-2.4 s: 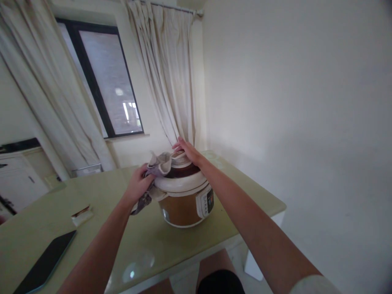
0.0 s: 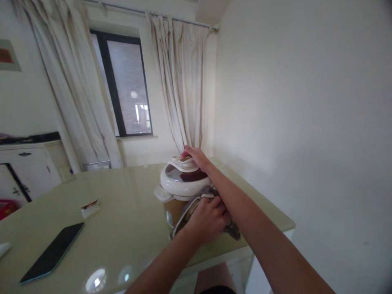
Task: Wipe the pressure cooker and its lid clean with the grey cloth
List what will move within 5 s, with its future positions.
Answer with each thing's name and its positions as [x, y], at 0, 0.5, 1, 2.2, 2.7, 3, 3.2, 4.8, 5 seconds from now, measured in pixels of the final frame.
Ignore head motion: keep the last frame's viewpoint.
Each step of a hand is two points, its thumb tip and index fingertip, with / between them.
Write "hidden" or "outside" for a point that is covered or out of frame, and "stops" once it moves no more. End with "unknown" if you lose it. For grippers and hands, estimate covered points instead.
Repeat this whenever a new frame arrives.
grey patterned cloth: [207, 208] [166, 193] [154, 187] hidden [169, 179] [152, 202] [161, 214] [161, 221] [164, 217]
left hand: [228, 225]/[228, 216] [165, 186]/[165, 186] [162, 171]/[158, 176] unknown
right hand: [186, 144]/[182, 156] [186, 143]/[182, 156] [187, 142]/[182, 155] [180, 165]/[183, 160] [177, 161]/[178, 163] stops

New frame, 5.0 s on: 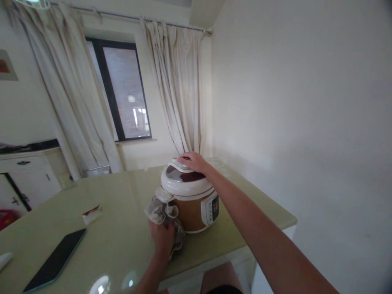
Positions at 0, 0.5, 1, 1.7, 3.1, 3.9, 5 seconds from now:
grey patterned cloth: [167, 219] [197, 209] [160, 195] [160, 199] [248, 215] [202, 161] [218, 181]
left hand: [167, 217]/[164, 207] [198, 215]/[205, 206] [163, 177]/[165, 177] [166, 178]/[168, 180] [240, 214]/[242, 188] [187, 162]/[186, 151] [185, 160]/[188, 158]
right hand: [177, 159]/[178, 161] [177, 161]/[176, 161] [176, 161]/[176, 160] [180, 149]/[177, 159] unknown

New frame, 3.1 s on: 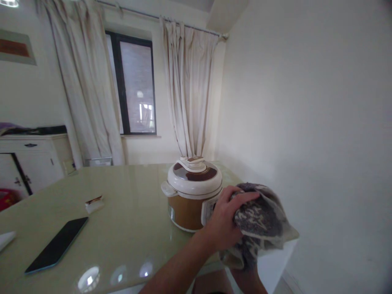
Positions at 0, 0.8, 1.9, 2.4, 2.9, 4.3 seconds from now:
grey patterned cloth: [257, 224] [210, 164] [225, 186] [196, 200] [225, 190] [208, 199]
left hand: [248, 222]/[252, 196] [196, 164]/[196, 152] [194, 161]/[196, 159] stops

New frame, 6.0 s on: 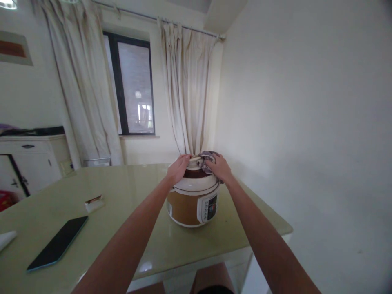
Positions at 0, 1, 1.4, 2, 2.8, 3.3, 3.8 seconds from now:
grey patterned cloth: hidden [220, 174] [200, 202] [223, 186] [214, 192] [200, 196] [211, 163]

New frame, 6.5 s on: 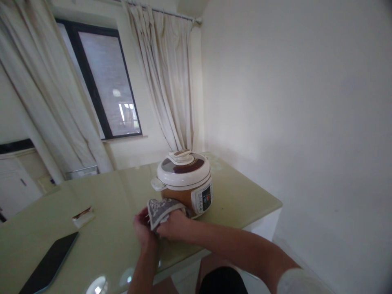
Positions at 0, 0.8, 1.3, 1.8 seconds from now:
grey patterned cloth: [164, 210] [217, 199] [180, 168] [191, 167]
right hand: [158, 227]/[153, 226] [216, 184]/[211, 188] [181, 171]/[179, 163] [180, 159]/[185, 158]

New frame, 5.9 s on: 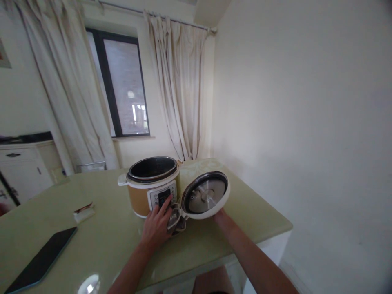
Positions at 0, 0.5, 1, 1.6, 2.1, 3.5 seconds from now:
grey patterned cloth: [175, 220] [160, 210] [187, 211] [185, 214] [198, 205] [192, 190]
left hand: [168, 225]/[173, 214] [157, 209]/[157, 204] [198, 221]/[199, 205] [176, 209]/[173, 203] [194, 209]/[206, 197] [181, 207]/[185, 204]

